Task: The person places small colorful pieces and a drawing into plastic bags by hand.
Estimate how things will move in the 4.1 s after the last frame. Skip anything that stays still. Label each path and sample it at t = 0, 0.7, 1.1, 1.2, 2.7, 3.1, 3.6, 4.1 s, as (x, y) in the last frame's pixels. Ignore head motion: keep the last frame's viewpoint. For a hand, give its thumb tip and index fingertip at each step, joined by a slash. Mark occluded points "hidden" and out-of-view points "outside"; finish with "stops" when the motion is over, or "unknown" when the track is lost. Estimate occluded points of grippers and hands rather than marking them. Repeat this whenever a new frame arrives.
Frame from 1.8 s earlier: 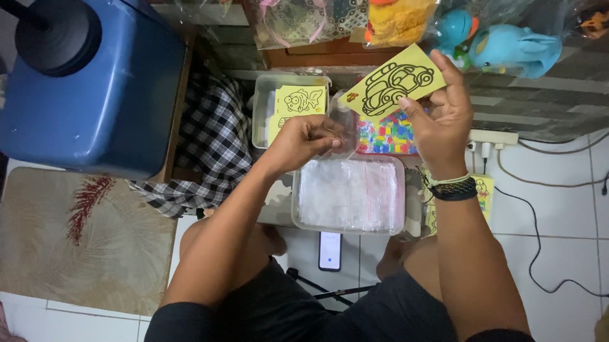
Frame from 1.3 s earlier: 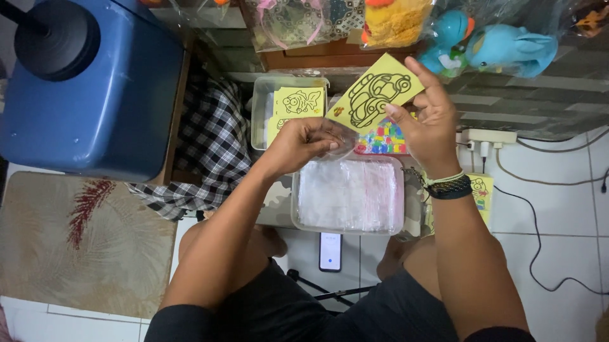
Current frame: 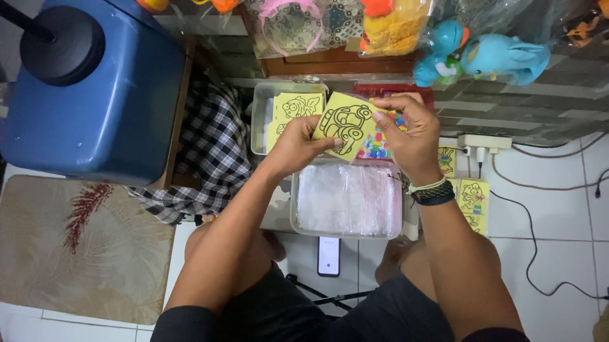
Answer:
yellow card with car drawing: (344, 126) (329, 144) (333, 148) (334, 145) (317, 124) (325, 121) (337, 137) (334, 141)
clear plastic zip bag: (350, 122) (340, 126) (344, 132) (344, 130) (328, 104) (334, 102) (352, 123) (350, 128)
strip of small colorful pieces: hidden hidden hidden hidden hidden (416, 105) (414, 100) (379, 110)
left hand: (340, 145)/(336, 140) (339, 144)/(337, 136) (339, 146)/(342, 132) (341, 147)/(345, 130) (307, 128)/(310, 120) (314, 127)/(319, 115) (327, 140)/(324, 136) (324, 145)/(323, 142)
right hand: (372, 114)/(374, 105) (349, 135)/(352, 126) (354, 129)/(356, 129) (357, 126)/(357, 127) (405, 133)/(396, 128) (417, 110)/(418, 102) (406, 105)/(407, 95) (381, 112)/(375, 104)

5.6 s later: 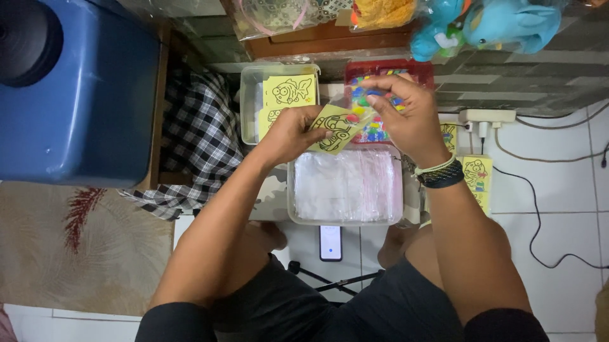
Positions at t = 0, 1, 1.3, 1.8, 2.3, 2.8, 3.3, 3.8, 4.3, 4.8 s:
yellow card with car drawing: (335, 128) (338, 115) (344, 111) (297, 83) (303, 92) (301, 92) (315, 101) (338, 120) (342, 128) (341, 125)
clear plastic zip bag: (348, 114) (345, 95) (347, 96) (296, 69) (304, 74) (302, 74) (319, 84) (349, 107) (350, 113) (349, 106)
strip of small colorful pieces: (362, 107) (349, 108) (354, 121) (309, 96) (312, 105) (310, 103) (321, 112) (345, 134) stops
thin wooden toothpick: hidden hidden hidden hidden hidden hidden (391, 83) (380, 84) (351, 108) hidden
left hand: (331, 137)/(328, 131) (334, 123)/(340, 110) (334, 124)/(339, 108) (286, 91)/(290, 81) (290, 97)/(293, 90) (290, 97)/(293, 86) (303, 105)/(303, 104) (324, 126)/(321, 124) (334, 134)/(334, 131) (332, 127)/(329, 124)
right hand: (368, 99)/(363, 86) (371, 93)/(378, 76) (379, 91)/(377, 93) (363, 114)/(355, 107) (345, 142)/(327, 133) (345, 116)/(340, 108) (403, 78)/(414, 71) (396, 80)/(408, 77) (354, 103)/(359, 98) (362, 82)/(365, 72)

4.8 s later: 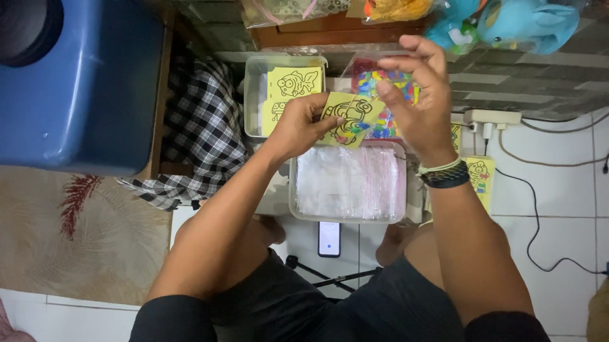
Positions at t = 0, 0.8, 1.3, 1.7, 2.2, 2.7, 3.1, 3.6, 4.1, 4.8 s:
yellow card with car drawing: (349, 120) (346, 122) (338, 119) (341, 112) (348, 113) (339, 107) (334, 107) (338, 102) stops
clear plastic zip bag: (358, 101) (350, 104) (345, 102) (350, 92) (354, 93) (346, 85) (340, 87) (342, 90) (341, 93) (341, 101)
strip of small colorful pieces: (352, 133) (350, 129) (348, 126) (351, 122) (356, 126) (346, 118) (341, 118) (344, 112) stops
left hand: (339, 121)/(337, 119) (345, 111)/(349, 98) (335, 102)/(336, 102) (322, 88)/(322, 72) (327, 114)/(321, 56) (330, 94)/(336, 75) (325, 95)/(330, 78) (319, 94)/(325, 80) (319, 89)/(320, 84) (318, 92)/(322, 89)
right hand: (376, 77)/(379, 66) (360, 109)/(364, 105) (362, 106)/(366, 86) (375, 93)/(371, 98) (386, 85)/(380, 96) (377, 80)/(391, 47) (358, 97)/(361, 79) (368, 92)/(372, 80) (366, 92)/(369, 84) (370, 89)/(368, 89)

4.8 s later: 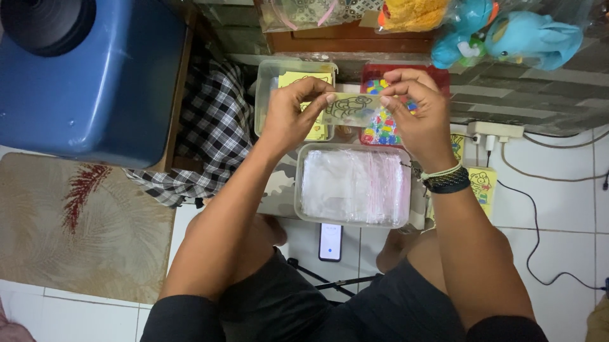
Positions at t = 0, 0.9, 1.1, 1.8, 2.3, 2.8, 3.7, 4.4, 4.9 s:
yellow card with car drawing: (350, 107) (355, 105) (361, 105) (491, 129) (534, 143) (504, 142) (450, 140) (450, 147) (450, 147)
clear plastic zip bag: (353, 105) (357, 104) (363, 105) (492, 128) (534, 143) (504, 142) (450, 140) (450, 146) (450, 146)
strip of small colorful pieces: (356, 116) (365, 118) (372, 118) (483, 140) (528, 152) (499, 153) hidden (454, 154) (454, 154)
clear plastic zip bag: hidden hidden hidden hidden hidden hidden hidden (339, 194) (342, 178)
left hand: (331, 96)/(335, 93) (332, 97)/(328, 95) (337, 97)/(331, 96) (354, 161)/(356, 153) (330, 193)/(341, 177) (323, 199)/(336, 178) (327, 205)/(345, 176) (338, 193)/(341, 174) (336, 188)/(340, 169)
right hand: (381, 95)/(380, 95) (381, 106)/(385, 98) (387, 104)/(393, 99) (495, 129)/(498, 124) (537, 148)/(540, 149) (510, 144)/(511, 142) (454, 145)/(451, 144) (462, 161)/(460, 159) (541, 94)/(546, 83)

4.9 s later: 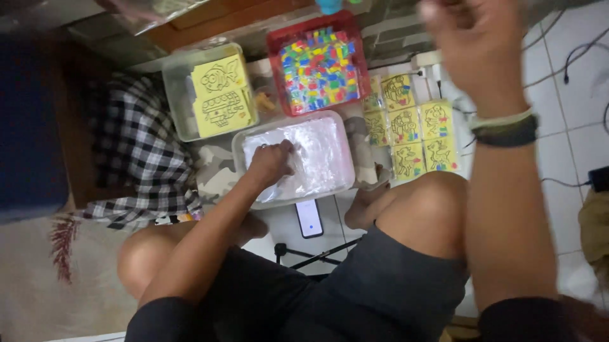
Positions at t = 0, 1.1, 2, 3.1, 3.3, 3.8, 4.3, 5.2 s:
clear plastic zip bag: (293, 160) (255, 94) (233, 102) (253, 98) (261, 102) (244, 101) (245, 102) (192, 69)
left hand: (289, 172)/(288, 151) (250, 118)/(259, 100) (238, 108)/(238, 97) (286, 136)/(241, 83) (269, 131)/(270, 110) (251, 123)/(256, 109) (240, 122)/(249, 98) (187, 92)/(192, 81)
right hand: (428, 11)/outside (267, 87)/(285, 59) (244, 112)/(240, 82) (263, 89)/(271, 106) (248, 98)/(255, 113) (254, 109)/(246, 70) (258, 112)/(255, 97) (259, 105)/(255, 96)

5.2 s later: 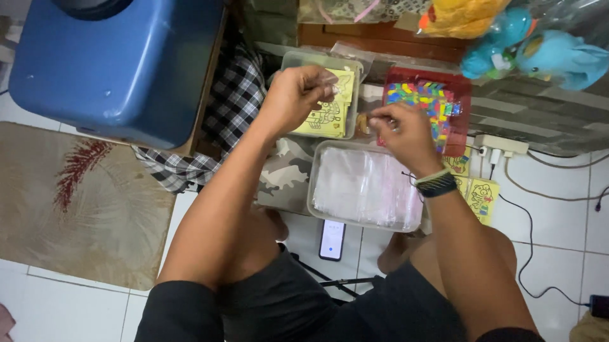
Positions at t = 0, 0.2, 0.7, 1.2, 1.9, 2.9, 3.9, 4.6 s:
clear plastic zip bag: (343, 72) (328, 61) (305, 55) (303, 51) (340, 55) (398, 105) (388, 122) (405, 106)
yellow card with fish drawing: (337, 84) (337, 84) (333, 81) (330, 78) (412, 106) (480, 60) (434, 85) (404, 117)
left hand: (326, 89)/(335, 81) (309, 87)/(317, 79) (286, 86)/(296, 73) (286, 80)/(293, 67) (329, 79)/(336, 71) (395, 125)/(404, 119) (386, 124)/(395, 119) (390, 122)/(385, 123)
right hand: (371, 124)/(372, 115) (344, 115)/(339, 107) (330, 98)/(332, 82) (328, 97)/(323, 95) (439, 106)/(438, 95) (479, 86)/(535, 41) (445, 97)/(471, 56) (439, 95)/(429, 93)

